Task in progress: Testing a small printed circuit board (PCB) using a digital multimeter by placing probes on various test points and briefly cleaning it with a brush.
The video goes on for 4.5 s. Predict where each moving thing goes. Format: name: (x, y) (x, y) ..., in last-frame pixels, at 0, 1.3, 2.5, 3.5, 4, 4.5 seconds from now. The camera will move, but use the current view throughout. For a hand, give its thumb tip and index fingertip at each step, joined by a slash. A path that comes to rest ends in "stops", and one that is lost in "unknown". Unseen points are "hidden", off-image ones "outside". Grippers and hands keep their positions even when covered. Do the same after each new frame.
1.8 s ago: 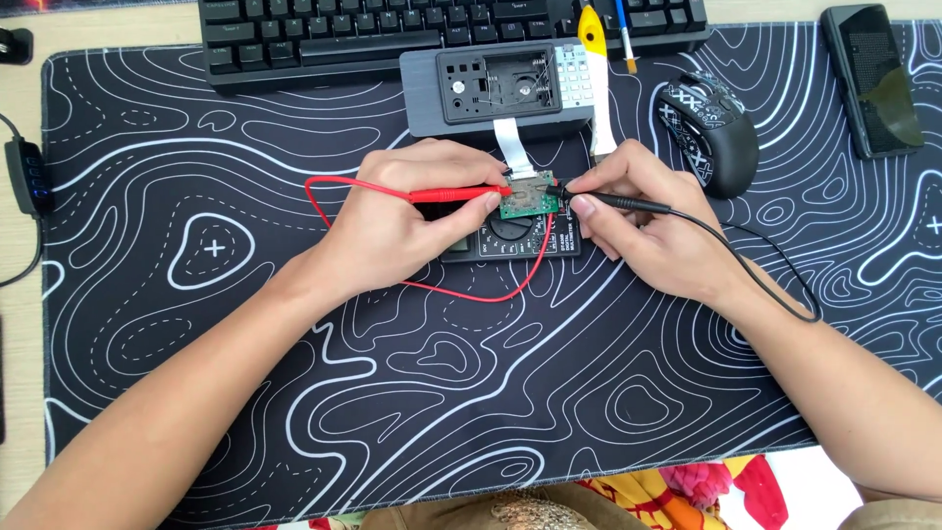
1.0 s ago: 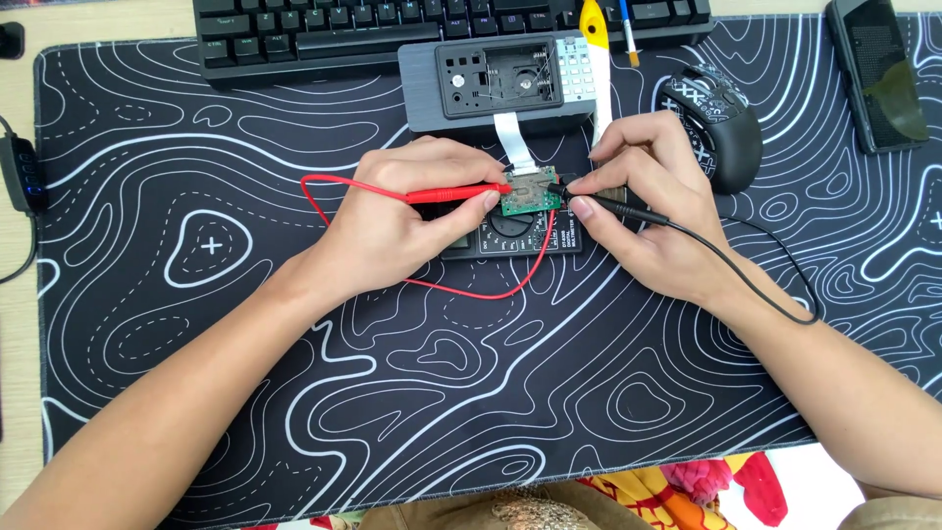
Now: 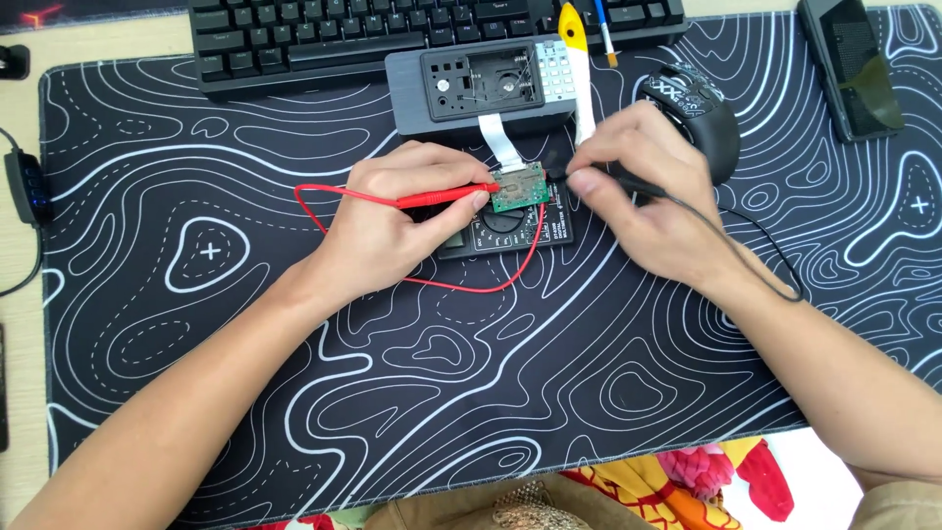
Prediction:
black multimeter probe: (618, 178) (634, 124) (603, 181) stops
right hand: (578, 171)/(574, 169) (582, 133)/(600, 152) (560, 185)/(548, 171) stops

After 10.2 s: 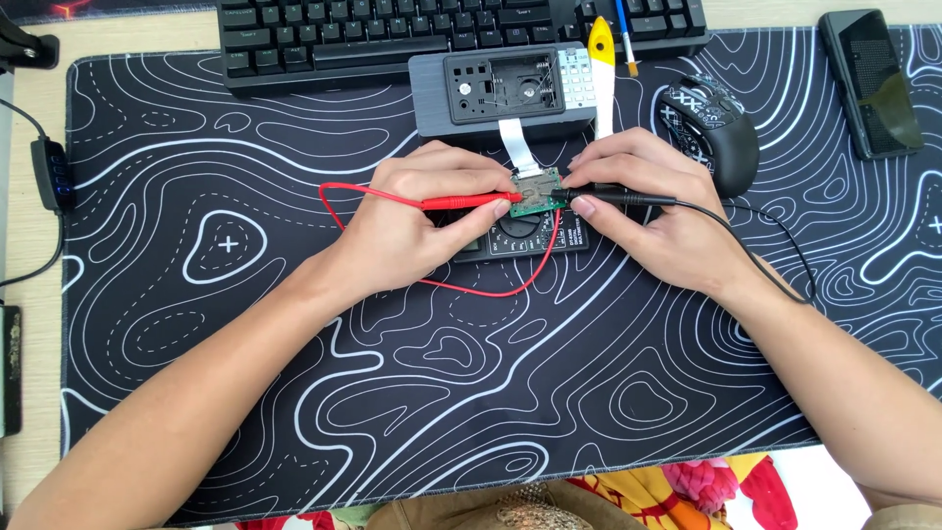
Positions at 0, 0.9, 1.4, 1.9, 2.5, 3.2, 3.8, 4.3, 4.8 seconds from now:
black multimeter probe: (621, 197) (710, 101) (691, 115) (689, 116) (678, 139) (651, 152) (661, 144) (650, 152) (628, 179)
black patterned computer mouse: (709, 132) (698, 116) (687, 128) (687, 129) (684, 137) (701, 135) stops
right hand: (577, 194)/(562, 180) (673, 106)/(673, 70) (662, 119)/(655, 96) (659, 119)/(654, 97) (654, 125)/(639, 94) (626, 147)/(619, 123) (636, 135)/(630, 109) (624, 151)/(614, 131) (597, 186)/(583, 177)

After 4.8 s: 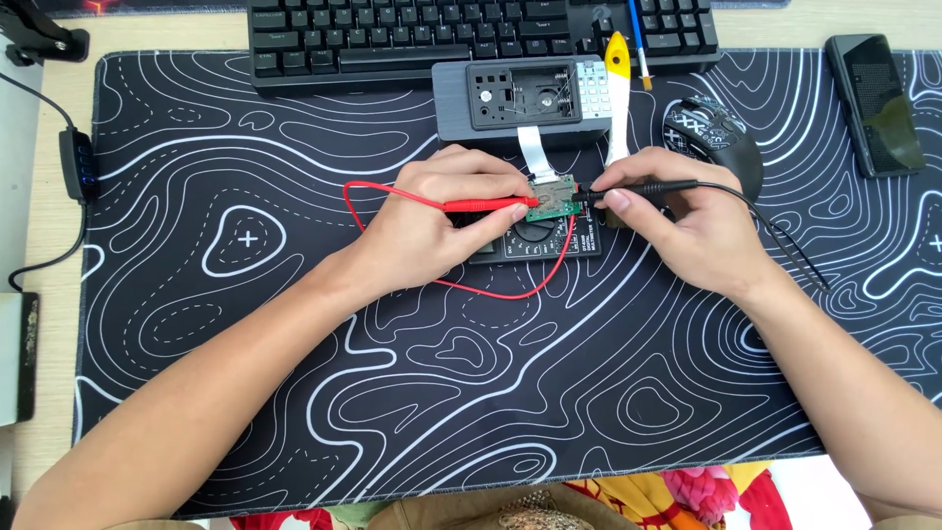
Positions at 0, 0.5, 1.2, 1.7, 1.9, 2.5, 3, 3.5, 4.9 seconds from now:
right hand: (611, 194)/(598, 185) (605, 193)/(594, 182) (605, 194)/(596, 189) (594, 204)/(592, 192) stops

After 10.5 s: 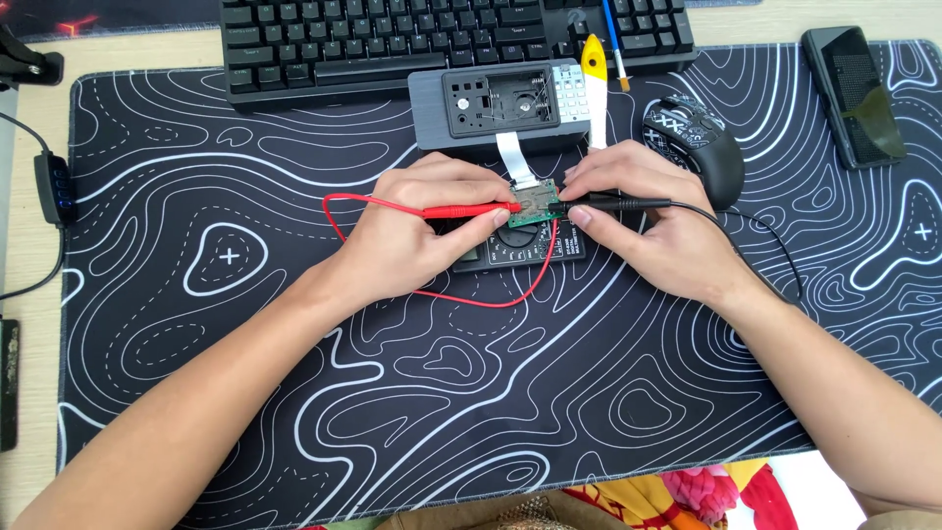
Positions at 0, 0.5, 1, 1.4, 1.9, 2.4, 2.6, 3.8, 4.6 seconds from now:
black multimeter probe: (617, 203) (618, 202) (616, 207) (615, 206) (616, 207) (617, 207) (617, 208) (616, 210) (611, 228)
left hand: (506, 214)/(517, 206) (505, 214)/(516, 207) (504, 215)/(518, 205) (505, 222)/(524, 203) (513, 233)/(524, 207) (507, 221)/(520, 207) (510, 217)/(524, 204) (520, 214)/(534, 197) (511, 212)/(523, 200)

